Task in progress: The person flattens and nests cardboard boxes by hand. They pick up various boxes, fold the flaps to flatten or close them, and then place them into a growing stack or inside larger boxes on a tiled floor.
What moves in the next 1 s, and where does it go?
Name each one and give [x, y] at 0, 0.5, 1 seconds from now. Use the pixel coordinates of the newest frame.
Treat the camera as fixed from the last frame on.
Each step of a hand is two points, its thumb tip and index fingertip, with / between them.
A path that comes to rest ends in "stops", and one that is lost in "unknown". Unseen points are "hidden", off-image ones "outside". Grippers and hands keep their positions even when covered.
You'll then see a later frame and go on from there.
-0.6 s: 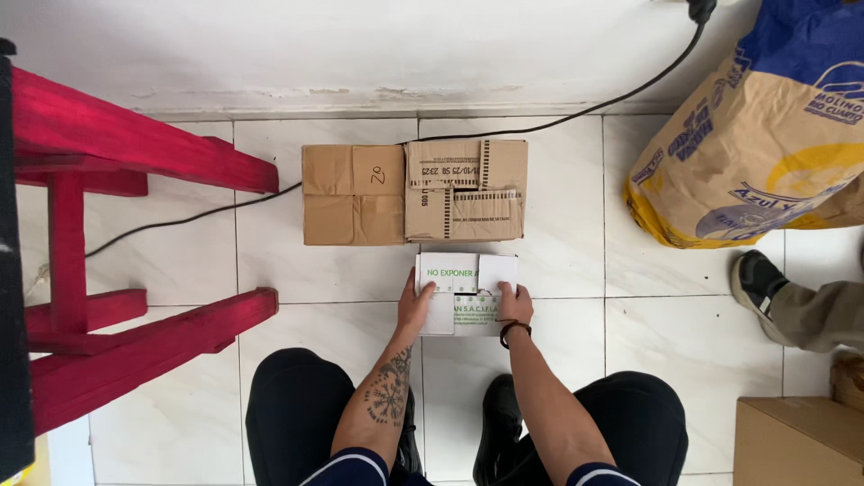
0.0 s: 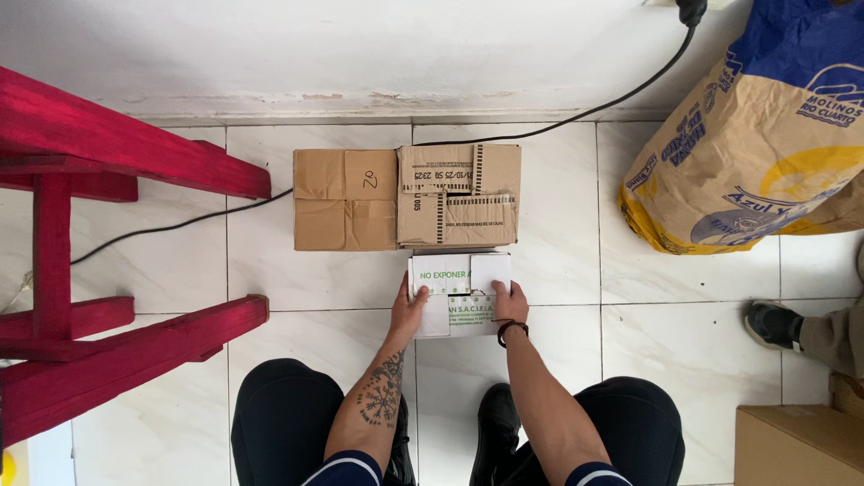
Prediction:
left hand: [429, 280]/[409, 269] [429, 279]/[408, 267] [419, 289]/[395, 282]
right hand: [490, 278]/[502, 280] [493, 273]/[506, 279] [505, 291]/[512, 295]

